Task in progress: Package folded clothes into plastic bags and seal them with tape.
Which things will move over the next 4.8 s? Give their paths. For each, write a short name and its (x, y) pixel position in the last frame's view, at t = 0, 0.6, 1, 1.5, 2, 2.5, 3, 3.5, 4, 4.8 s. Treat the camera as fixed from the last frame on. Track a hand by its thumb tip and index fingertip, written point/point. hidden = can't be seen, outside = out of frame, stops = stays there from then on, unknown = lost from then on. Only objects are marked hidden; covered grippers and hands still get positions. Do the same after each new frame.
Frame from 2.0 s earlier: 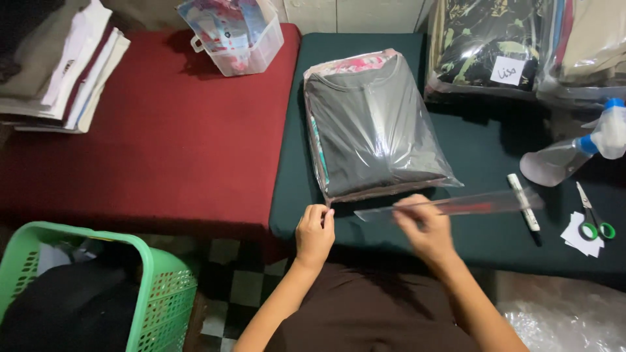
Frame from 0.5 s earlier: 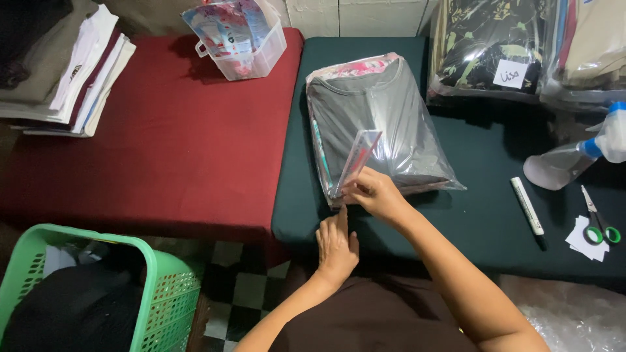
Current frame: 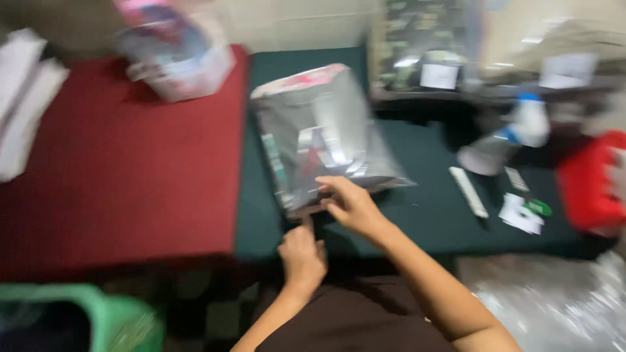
left hand: (319, 242)/(305, 216) (322, 249)/(304, 223) (322, 249)/(304, 223) (322, 249)/(304, 223) (322, 248)/(304, 222) (322, 247)/(303, 225) (326, 243)/(304, 219) (324, 240)/(313, 227) (326, 242)/(313, 229) (297, 222)/(276, 213)
right hand: (329, 203)/(320, 179) outside (617, 208)/(616, 217) outside outside outside/(625, 231) (361, 228)/(350, 215) (306, 224)/(307, 212) (301, 219)/(304, 212) (300, 215)/(305, 213)

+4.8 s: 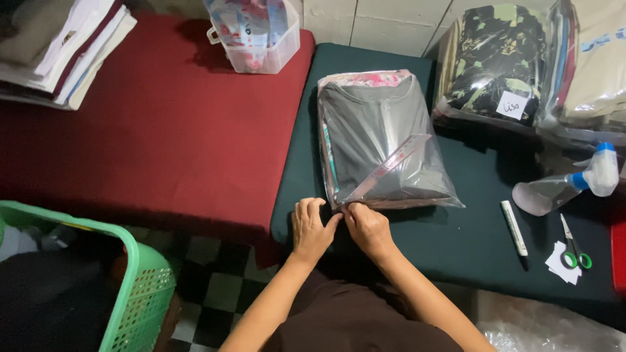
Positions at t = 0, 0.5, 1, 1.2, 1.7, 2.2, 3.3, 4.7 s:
clear plastic ruler: (385, 169) (385, 169) (387, 165) (387, 171) (382, 176) (384, 183) (389, 180) (389, 179)
left hand: (339, 215)/(323, 201) (337, 212)/(329, 198) (345, 205)/(347, 193) (353, 202)/(354, 191) (352, 201)/(351, 197) stops
right hand: (345, 209)/(351, 209) (346, 213)/(351, 211) (352, 217)/(353, 213) (352, 217)/(353, 213) (350, 219)/(356, 216) (353, 216)/(359, 217) (357, 214)/(368, 223) (357, 215)/(366, 221)

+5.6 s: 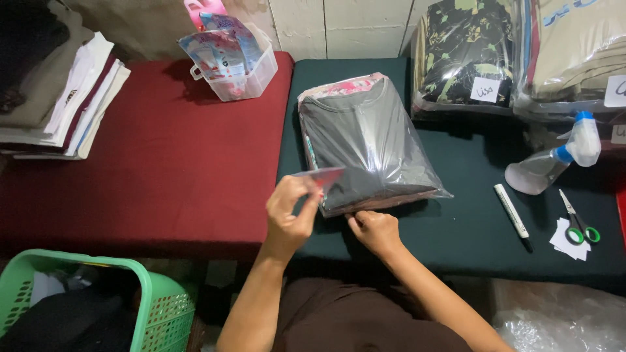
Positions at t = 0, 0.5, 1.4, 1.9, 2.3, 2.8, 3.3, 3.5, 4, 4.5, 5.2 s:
clear plastic ruler: (315, 181) (395, 186) (527, 194) (464, 180) (449, 160) (449, 153) (450, 146) (445, 142) (442, 145) stops
left hand: (321, 192)/(317, 190) (331, 239)/(329, 220) (341, 198)/(327, 173) (443, 209)/(447, 202) (447, 192)/(445, 188) (449, 181)/(443, 181) (450, 182)/(444, 175) (447, 177)/(447, 163) stops
right hand: (348, 217)/(359, 222) (357, 229)/(355, 219) (493, 204)/(488, 197) (469, 203)/(469, 188) (440, 202)/(449, 186) (445, 199)/(447, 201) (428, 204)/(432, 200) (427, 209)/(429, 205) (421, 213)/(424, 198) (549, 213)/(547, 210) outside

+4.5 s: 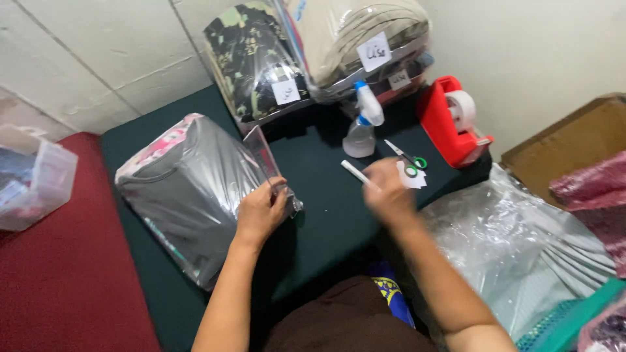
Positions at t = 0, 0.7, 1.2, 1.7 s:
right hand: (373, 175)/(370, 174) (472, 134)/(472, 142) (490, 147)/(483, 147) (485, 152)/(481, 153)

